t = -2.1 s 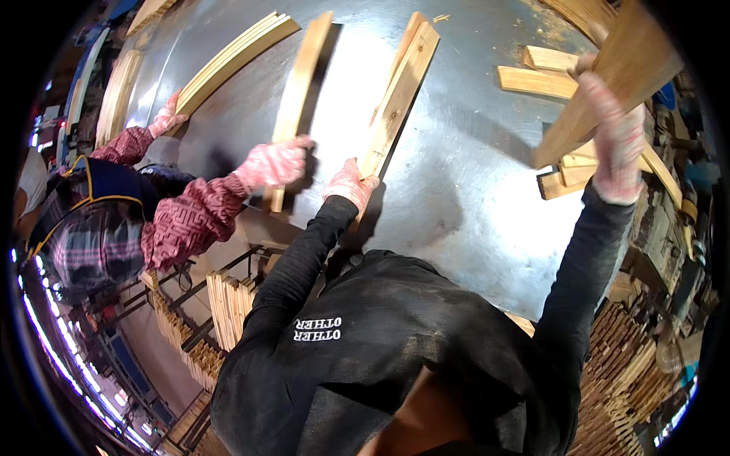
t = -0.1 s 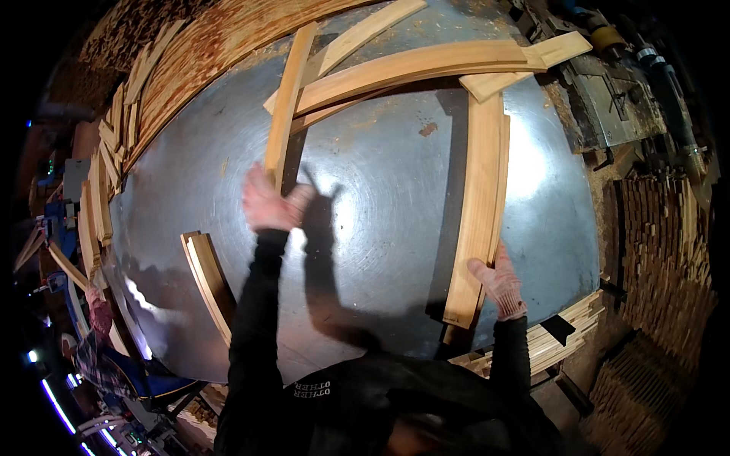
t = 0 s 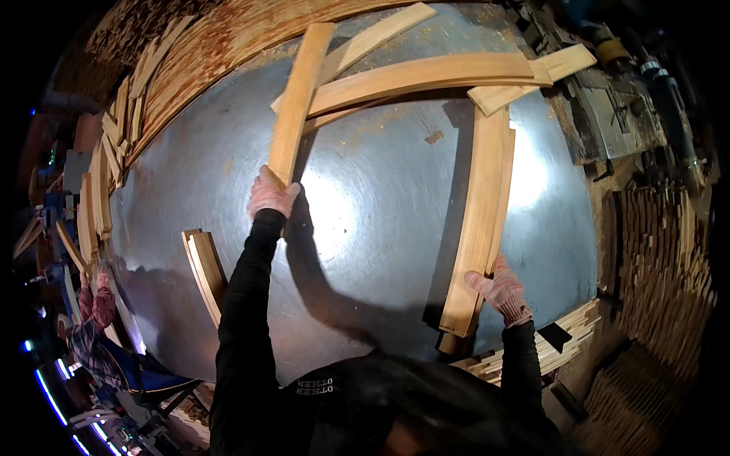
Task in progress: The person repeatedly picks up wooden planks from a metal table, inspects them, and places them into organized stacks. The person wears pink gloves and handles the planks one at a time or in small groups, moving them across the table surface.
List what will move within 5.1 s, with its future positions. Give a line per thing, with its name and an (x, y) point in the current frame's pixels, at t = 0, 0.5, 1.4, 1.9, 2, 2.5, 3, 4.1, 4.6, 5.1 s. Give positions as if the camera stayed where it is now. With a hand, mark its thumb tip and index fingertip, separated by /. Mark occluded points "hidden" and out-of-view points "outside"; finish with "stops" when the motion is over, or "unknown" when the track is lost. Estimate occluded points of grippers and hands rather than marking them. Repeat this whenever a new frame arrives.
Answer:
curved wooden plank: (299, 103) (424, 49) (299, 279) (304, 273) (308, 276) hidden hidden hidden hidden hidden
bundle of curved planks: (416, 75) (416, 75) (295, 318) (313, 300) (306, 299) (273, 293) (292, 269) (225, 307) stops
pale wooden plank: (363, 43) (363, 43) hidden hidden hidden hidden hidden (337, 71) (316, 224) (148, 292)
left hand: (297, 190)/(261, 168) (358, 115)/(347, 75) (335, 328)/(342, 308) (339, 305)/(332, 286) (349, 313)/(334, 286) (298, 291)/(307, 280) (322, 302)/(292, 285) (197, 290)/(178, 283) (345, 256)/(350, 249) (196, 308)/(185, 304)
right hand: (471, 277)/(487, 249) (468, 276)/(491, 253) (338, 289)/(356, 246) (336, 287)/(338, 266) (327, 283)/(326, 261) (323, 268)/(312, 274) (312, 264)/(314, 249) (311, 119)/(303, 109) (437, 269)/(448, 245) (460, 214)/(483, 186)

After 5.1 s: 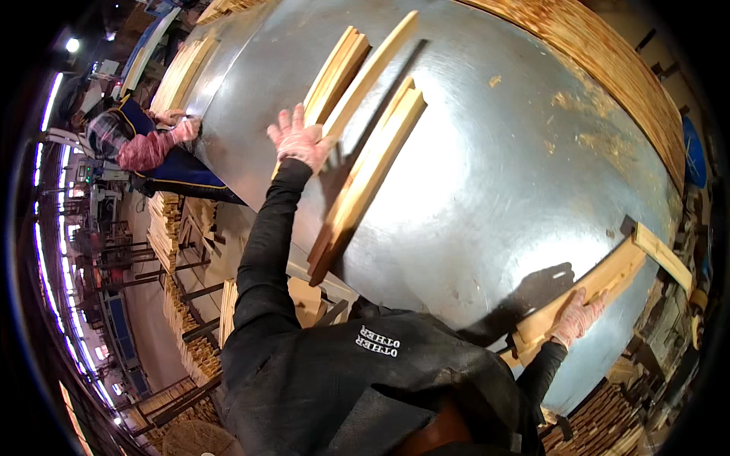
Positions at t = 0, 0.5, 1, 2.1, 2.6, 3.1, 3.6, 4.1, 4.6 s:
pale wooden plank: (359, 85) (344, 92) hidden hidden hidden hidden hidden hidden hidden
pale streaked plank: (664, 256) (624, 210) (552, 212) (492, 206) (492, 206) (492, 206) (492, 206) (494, 191) (415, 168)
stack of wooden planks: (582, 299) (582, 299) (582, 299) (568, 306) (522, 251) (501, 216) (512, 220) (502, 218) (423, 176)
curved tan plank: hidden hidden hidden (517, 236) (503, 201) (439, 181) (313, 129) stops
left hand: (331, 143)/(318, 129) (342, 135)/(325, 105) (521, 246)/(523, 236) (495, 281)/(504, 273) (480, 274)/(489, 261) (426, 231)/(420, 214) (335, 174)/(316, 152) (456, 255)/(454, 219) (391, 242)/(381, 211)
right hand: (585, 291)/(607, 290) (632, 203)/(656, 241) (577, 229)/(617, 252) (544, 322)/(571, 330) (535, 268)/(528, 252) (482, 250)/(521, 245) (477, 256)/(517, 243) (475, 267)/(502, 246) (590, 155)/(608, 126)

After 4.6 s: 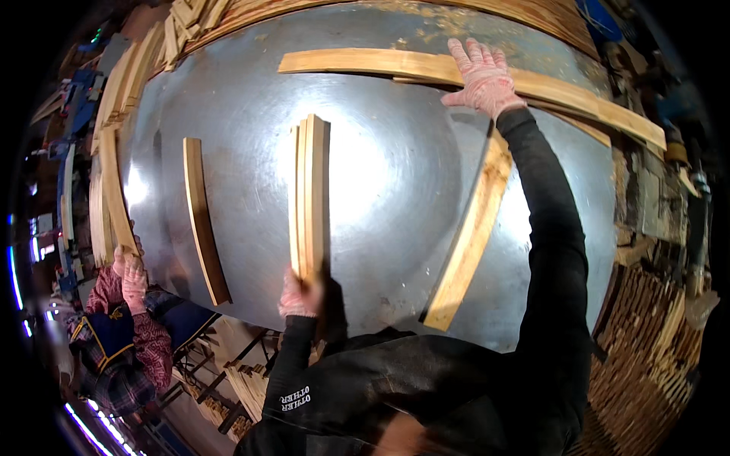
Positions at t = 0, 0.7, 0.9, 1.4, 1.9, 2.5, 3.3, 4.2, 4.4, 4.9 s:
pale streaked plank: (298, 205) (271, 235) (271, 235) (271, 235) hidden hidden hidden hidden hidden hidden
stack of wooden planks: (313, 205) (277, 230) stops
reddish wooden plank: (399, 65) (392, 201) (378, 220) (331, 196) (303, 201) (299, 211) (292, 226) stops
light wooden plank: hidden (350, 59) (423, 133) hidden hidden hidden hidden hidden hidden hidden
curved wooden plank: hidden (536, 114) (536, 114) (536, 116) (537, 100) (481, 114) (222, 209) (189, 219) hidden hidden
pair of wooden planks: hidden hidden hidden hidden hidden hidden (407, 47) (447, 125) (430, 143) (371, 163)
splintered wooden plank: hidden hidden hidden hidden hidden hidden hidden (518, 84) (518, 84) (491, 81)
left hand: (313, 281)/(290, 260) (403, 239)/(390, 220) (382, 233)/(377, 228) (342, 242)/(324, 229) (317, 265)/(286, 247) (298, 275)/(256, 262) (252, 269)/(239, 257) (399, 210)/(396, 187) (421, 210)/(422, 204) (387, 226)/(383, 215)
right hand: (454, 87)/(457, 45) (398, 171)/(390, 148) (418, 207)/(421, 177) (542, 150)/(571, 124) (542, 118)/(542, 73) (500, 156)/(494, 139) (425, 114)/(434, 99) (444, 99)/(435, 115) (442, 117)/(441, 132) (491, 101)/(483, 55)

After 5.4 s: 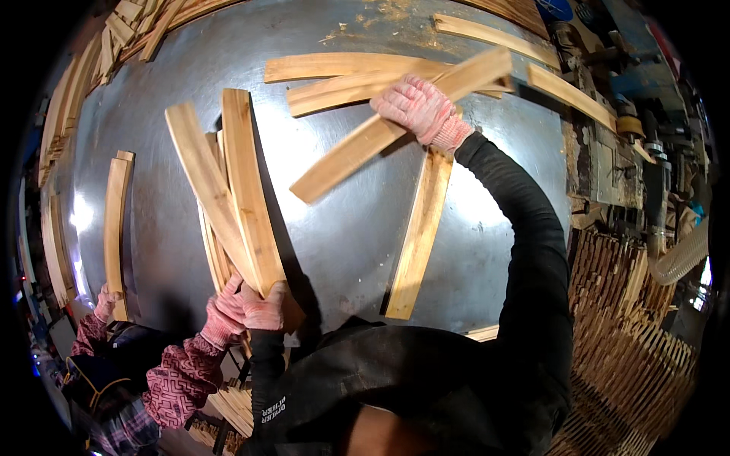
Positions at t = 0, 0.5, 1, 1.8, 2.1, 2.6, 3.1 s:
pair of wooden planks: (242, 205) (242, 206) (274, 218) (274, 218) (274, 218) (282, 185) (264, 191)
splintered wooden plank: (399, 123) (376, 186) (240, 187) (289, 214) (289, 214) (295, 182) (272, 189)
tan wooden plank: (365, 65) (365, 65) (364, 64) (359, 154) (352, 185) (310, 185) (281, 185)
long curved planks: (354, 90) (354, 90) (354, 90) (354, 90) (354, 90) (413, 85) (441, 67)
left hand: (277, 282)/(250, 264) (264, 292)/(230, 273) (263, 274)/(258, 267) (361, 235)/(350, 209) (360, 236)/(356, 226) (315, 257)/(263, 243) (288, 269)/(252, 256)
right hand: (400, 114)/(375, 101) (368, 173)/(332, 182) (440, 88)/(430, 38) (360, 141)/(354, 108) (483, 110)/(488, 67) (460, 103)/(453, 58) (463, 92)/(476, 48)

